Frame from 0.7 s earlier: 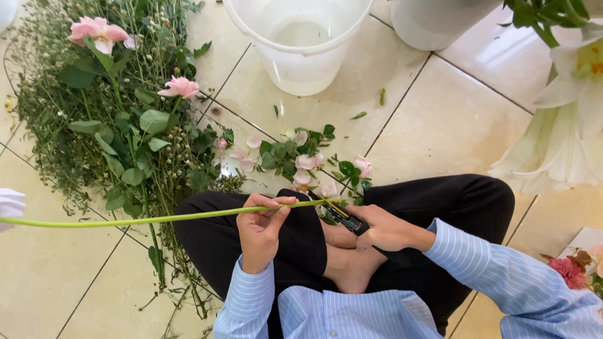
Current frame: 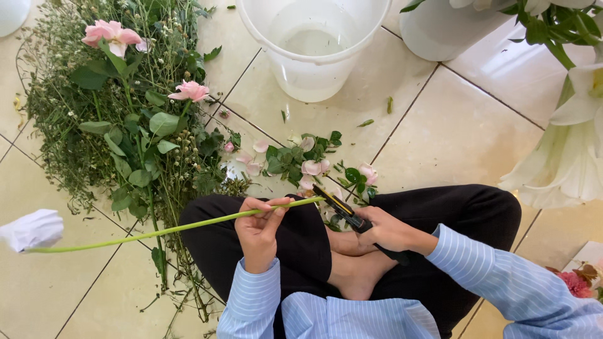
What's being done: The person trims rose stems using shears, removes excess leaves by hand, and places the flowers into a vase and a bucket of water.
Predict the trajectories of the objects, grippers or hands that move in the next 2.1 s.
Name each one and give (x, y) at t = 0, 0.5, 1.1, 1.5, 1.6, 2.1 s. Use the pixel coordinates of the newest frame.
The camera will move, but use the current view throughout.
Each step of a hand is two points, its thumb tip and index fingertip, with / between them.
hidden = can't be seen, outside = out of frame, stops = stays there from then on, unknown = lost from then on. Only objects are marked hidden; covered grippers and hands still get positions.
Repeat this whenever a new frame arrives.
long-stemmed flower with white-wrapped head: (165, 232) (171, 229) (181, 223) (175, 240) (186, 232) (252, 196)
black-handled pruning shears with yellow blade: (356, 220) (352, 155) (351, 149) stops
left hand: (283, 205)/(271, 209) (258, 213)/(242, 218) (282, 196)/(268, 205) (298, 209)/(286, 209) (289, 209)/(271, 199) (230, 200)/(230, 194)
right hand: (362, 241)/(366, 227) (349, 186)/(360, 153) (322, 174)/(315, 169) (334, 196)/(328, 192) (349, 193)/(344, 189) (404, 176)/(395, 171)

